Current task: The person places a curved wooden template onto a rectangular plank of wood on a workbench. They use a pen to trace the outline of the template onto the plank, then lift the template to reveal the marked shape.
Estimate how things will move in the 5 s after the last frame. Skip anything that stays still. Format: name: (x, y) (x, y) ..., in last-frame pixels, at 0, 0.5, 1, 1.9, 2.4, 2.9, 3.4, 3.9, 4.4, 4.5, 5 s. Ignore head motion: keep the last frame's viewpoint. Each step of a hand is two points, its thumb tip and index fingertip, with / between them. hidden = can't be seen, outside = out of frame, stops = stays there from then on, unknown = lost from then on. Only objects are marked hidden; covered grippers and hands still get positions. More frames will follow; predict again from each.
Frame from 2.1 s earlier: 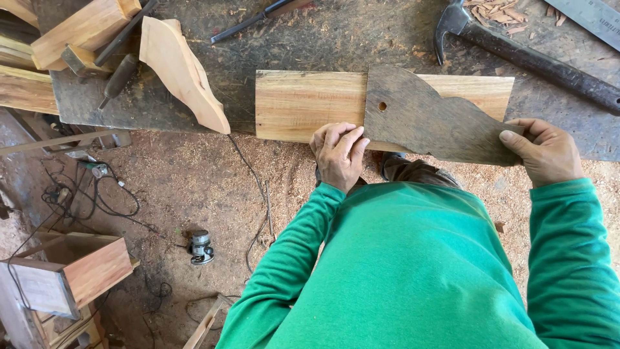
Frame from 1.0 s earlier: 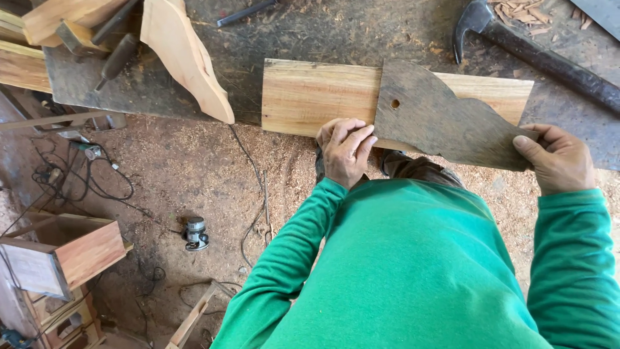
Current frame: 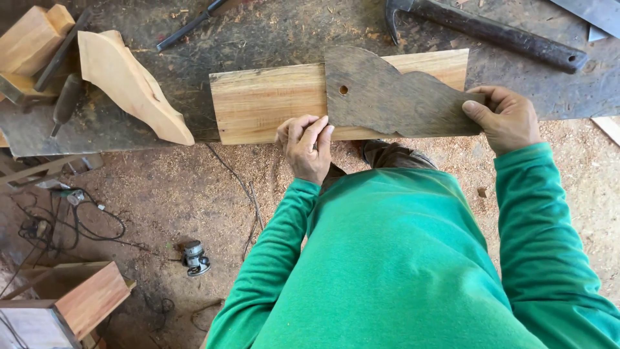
dark curved wooden template: (392, 97) (393, 96) (396, 98) (411, 97) (397, 100) (384, 113) (385, 109) stops
left hand: (333, 126)/(329, 118) (332, 126)/(327, 119) (326, 128)/(325, 124) (325, 130)/(322, 125) (324, 127)/(323, 123) (327, 135)/(325, 130) (330, 132)/(329, 128) (331, 132)/(330, 129) (328, 132)/(323, 125) (328, 125)/(323, 117) (345, 28)/(346, 15)
right hand: (469, 107)/(470, 94) (467, 106)/(469, 92) (471, 107)/(472, 93) (482, 108)/(482, 96) (467, 109)/(467, 95) (444, 143)/(475, 86) (440, 146)/(457, 103) (442, 144)/(459, 102) (498, 81)/(527, 53) (503, 63)/(526, 32) (512, 49)/(529, 27)

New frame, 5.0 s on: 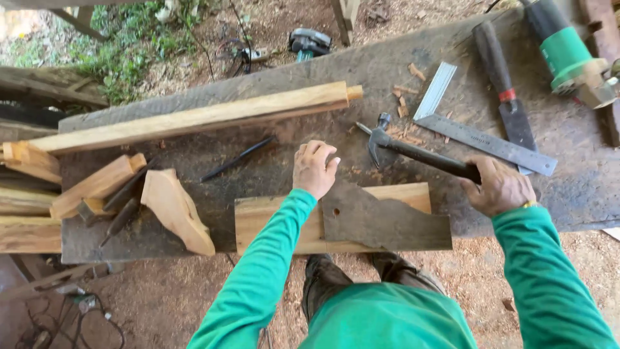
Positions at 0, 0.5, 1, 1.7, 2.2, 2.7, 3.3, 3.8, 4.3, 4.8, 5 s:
dark curved wooden template: (378, 219) (378, 219) (378, 219) (366, 213) stops
silver pen: (364, 129) (376, 138) (310, 207) (357, 275) (377, 272) (381, 273) (372, 268) (374, 268) (379, 270) (371, 271) (372, 266)
claw hammer: (434, 159) (451, 165) (459, 176) stops
left hand: (335, 161)/(335, 153) (358, 136)/(362, 131) (318, 204)/(316, 208) (363, 273)/(369, 264) (379, 273)/(384, 262) (381, 274)/(386, 261) (372, 272)/(379, 258) (370, 270)/(379, 257) (380, 269)/(385, 258) (375, 273)/(380, 261) (370, 269)/(379, 256)
right hand: (467, 177)/(475, 164) (481, 187)/(494, 177) (456, 195)/(464, 173) (390, 228)/(355, 215) stops

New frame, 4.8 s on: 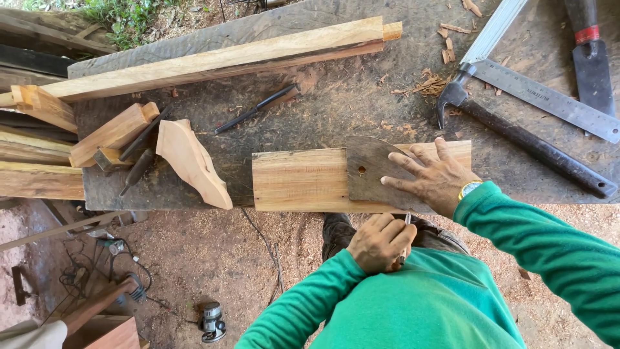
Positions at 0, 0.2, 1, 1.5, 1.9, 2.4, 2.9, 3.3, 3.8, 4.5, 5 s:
dark curved wooden template: (399, 178) (397, 177) (398, 178) (395, 180) (394, 181) (395, 175) (395, 179) (388, 181) (391, 169) (289, 180) (294, 179)
silver pen: (405, 238) (406, 233) (388, 230) (354, 223) (344, 224) (346, 220) (334, 220) (308, 226) (282, 225) (258, 202) (263, 196)
left hand: (408, 240)/(414, 228) (402, 236)/(412, 223) (391, 228)/(396, 220) (360, 221)/(362, 213) (351, 220)/(353, 212) (354, 219)/(356, 209) (345, 216)/(345, 208) (314, 218)/(322, 216) (301, 221)/(297, 206) (273, 219)/(254, 175) (276, 216)/(258, 171)
right hand: (426, 191)/(391, 178) (427, 191)/(388, 178) (425, 194)/(389, 178) (425, 194)/(387, 178) (426, 195)/(387, 180) (419, 193)/(388, 176) (418, 193)/(386, 177) (405, 215)/(384, 172) (375, 211)/(423, 141) (327, 215)/(333, 197) (354, 183)/(353, 161)

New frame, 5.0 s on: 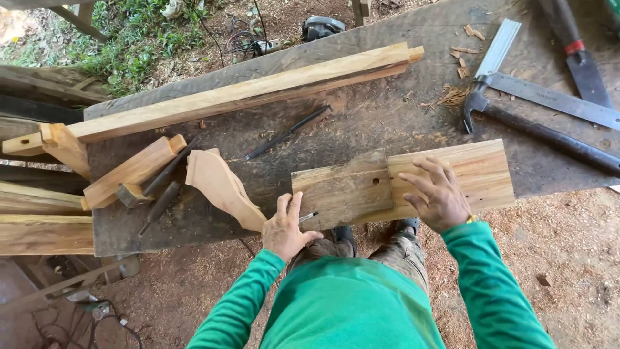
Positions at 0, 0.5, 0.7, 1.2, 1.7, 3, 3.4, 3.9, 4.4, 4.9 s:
right hand: (402, 196)/(401, 174) (384, 197)/(382, 151) (382, 196)/(382, 152) (387, 194)/(381, 151) (392, 194)/(385, 152) (392, 205)/(350, 163) (386, 194)/(346, 166) (387, 196)/(345, 167) (386, 194)/(348, 166) (387, 195)/(345, 160)

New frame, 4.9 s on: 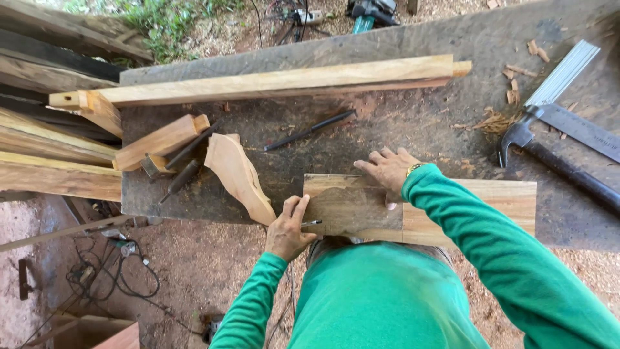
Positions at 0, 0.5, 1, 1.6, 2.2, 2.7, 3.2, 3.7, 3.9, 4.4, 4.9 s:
silver pen: (310, 223) (317, 234) (381, 240) (384, 240) (360, 245) (336, 247) (336, 247) (327, 250) (326, 250) (336, 247) (361, 249)
left hand: (314, 236)/(308, 196) (320, 230)/(331, 227) (386, 244)/(392, 237) (389, 242)/(396, 234) (364, 246)/(366, 238) (341, 248)/(342, 242) (341, 248)/(342, 241) (332, 251)/(333, 244) (330, 251)/(331, 245) (340, 248)/(343, 240) (364, 252)/(369, 244)

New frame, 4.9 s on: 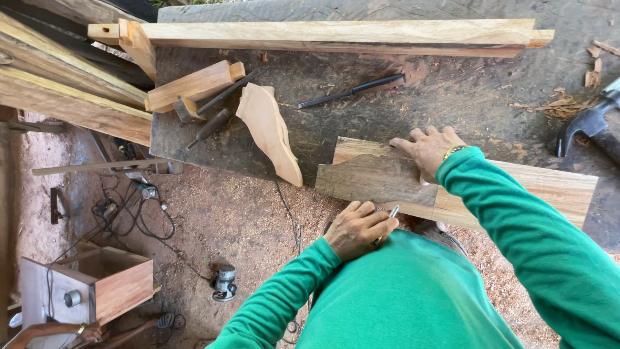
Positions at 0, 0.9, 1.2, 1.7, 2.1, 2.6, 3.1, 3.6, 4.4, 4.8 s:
dark curved wooden template: (381, 179) (379, 177) (380, 179) (379, 174) (349, 106) (373, 164) (380, 194) (388, 195) (380, 191) (379, 194)
silver pen: (387, 223) (378, 219) (362, 188) (328, 151) (293, 114) (323, 146) (336, 175) (304, 171) (319, 169) (316, 170)
left hand: (390, 227)/(397, 220) (382, 221)/(385, 215) (368, 215)/(375, 201) (347, 211)/(334, 175) (335, 161)/(311, 141) (343, 200)/(328, 171) (345, 220)/(337, 192) (332, 219)/(316, 179) (326, 217)/(321, 179) (324, 217)/(320, 182)
right hand: (428, 184)/(397, 141) (425, 182)/(395, 140) (426, 186)/(402, 137) (501, 252)/(529, 236) (447, 309)/(441, 293) (413, 272)/(428, 250) (404, 242)/(434, 221) (439, 208)/(460, 175) (433, 195)/(445, 161) (443, 210)/(455, 180)

